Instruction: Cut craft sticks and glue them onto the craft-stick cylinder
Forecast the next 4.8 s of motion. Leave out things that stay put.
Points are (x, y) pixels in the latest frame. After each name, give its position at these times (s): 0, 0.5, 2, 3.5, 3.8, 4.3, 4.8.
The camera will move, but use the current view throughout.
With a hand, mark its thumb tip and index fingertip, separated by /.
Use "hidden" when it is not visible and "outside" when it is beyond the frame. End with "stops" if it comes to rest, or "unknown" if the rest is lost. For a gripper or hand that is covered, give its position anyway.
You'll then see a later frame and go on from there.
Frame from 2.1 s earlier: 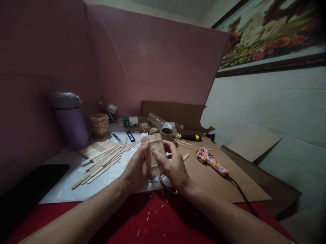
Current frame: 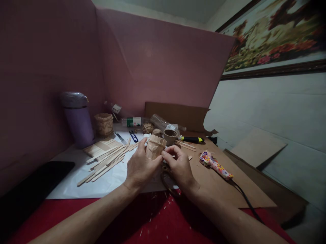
left hand: (164, 155)/(150, 137) (163, 150)/(150, 140) (165, 154)/(151, 140) (165, 153)/(159, 143) stops

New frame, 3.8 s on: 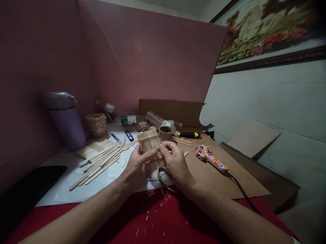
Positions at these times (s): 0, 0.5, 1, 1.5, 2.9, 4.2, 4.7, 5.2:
left hand: (158, 149)/(153, 141) (158, 149)/(153, 143) (155, 148)/(154, 141) (153, 146)/(154, 140) (148, 145)/(157, 143) (145, 145)/(158, 142) (143, 144)/(155, 142) (139, 141)/(153, 139)
right hand: (160, 144)/(159, 147) (158, 146)/(159, 148) (156, 146)/(159, 148) (156, 147)/(160, 150) (169, 142)/(166, 144) (170, 143)/(166, 145) (170, 144)/(165, 146) (176, 139)/(172, 141)

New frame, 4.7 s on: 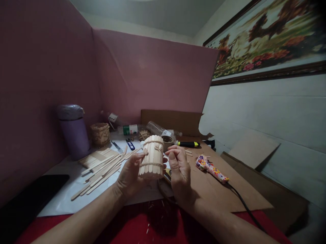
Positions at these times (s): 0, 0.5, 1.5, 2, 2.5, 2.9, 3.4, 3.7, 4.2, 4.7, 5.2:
craft-stick cylinder: (152, 157) (149, 154) (148, 153) (150, 156) (152, 156) (152, 155) (149, 153) (149, 151) (150, 151) (151, 148) (151, 146)
left hand: (146, 154)/(157, 151) (142, 151)/(155, 148) (144, 151)/(153, 149) (153, 155)/(152, 149) (157, 157)/(152, 148) (155, 159)/(155, 149) (155, 156)/(146, 144) (153, 161)/(139, 138) (149, 161)/(140, 137) (148, 157)/(141, 135) (146, 154)/(140, 134)
right hand: (171, 154)/(166, 156) (176, 149)/(173, 151) (199, 131)/(200, 137) (161, 157)/(159, 157) (159, 157)/(160, 160) (158, 154)/(162, 158) (162, 153)/(165, 156) (160, 154)/(164, 159) (160, 154)/(165, 158) (163, 154)/(166, 157) (163, 153)/(166, 158)

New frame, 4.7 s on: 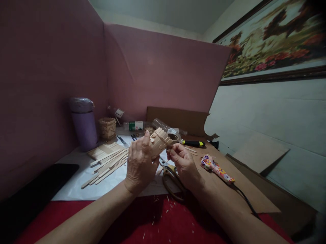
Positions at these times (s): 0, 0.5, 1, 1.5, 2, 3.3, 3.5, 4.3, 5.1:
craft-stick cylinder: (158, 144) (158, 141) (159, 141) (158, 149) (161, 153) (161, 157) stops
left hand: (155, 152)/(150, 130) (153, 149)/(150, 129) (153, 151)/(151, 129) (161, 150)/(157, 141) (163, 155)/(162, 148) (164, 159)/(164, 149) (165, 159)/(163, 149) (164, 159)/(163, 149) (166, 161)/(165, 151)
right hand: (170, 149)/(172, 154) (170, 149)/(172, 154) (171, 148)/(173, 154) (172, 146)/(176, 150) (169, 151)/(171, 153) (171, 154)/(167, 154) (170, 153)/(167, 153) (172, 154)/(168, 155) (170, 157)/(165, 158)

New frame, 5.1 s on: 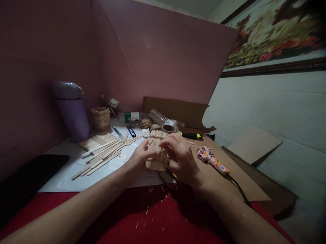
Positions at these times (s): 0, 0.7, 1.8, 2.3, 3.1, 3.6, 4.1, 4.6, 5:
left hand: (161, 152)/(160, 142) (161, 151)/(159, 143) (159, 143)/(159, 137) (159, 143)/(160, 137) (155, 140)/(156, 136) (155, 142)/(153, 134) (156, 141)/(156, 134) (154, 137)/(157, 133) (155, 137)/(158, 136)
right hand: (166, 149)/(160, 149) (163, 149)/(157, 147) (160, 148)/(158, 145) (163, 149)/(158, 146) (164, 147)/(161, 146) (160, 144)/(165, 133) (157, 145)/(161, 134) (157, 145)/(161, 135) (156, 147)/(160, 136)

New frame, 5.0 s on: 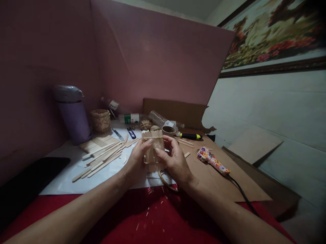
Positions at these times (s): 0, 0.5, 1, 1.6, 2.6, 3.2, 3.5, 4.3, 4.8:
left hand: (154, 138)/(158, 137) (154, 141)/(156, 138) (155, 142)/(156, 138) (154, 142)/(160, 139) (155, 144)/(164, 141) (154, 141)/(163, 140) (155, 141)/(163, 138) (158, 144)/(160, 138) (155, 143)/(159, 138)
right hand: (156, 148)/(160, 137) (156, 150)/(159, 137) (156, 150)/(159, 137) (158, 146)/(158, 137) (156, 147)/(160, 138) (157, 147)/(160, 138) (157, 147)/(160, 138) (161, 143)/(163, 135) unknown

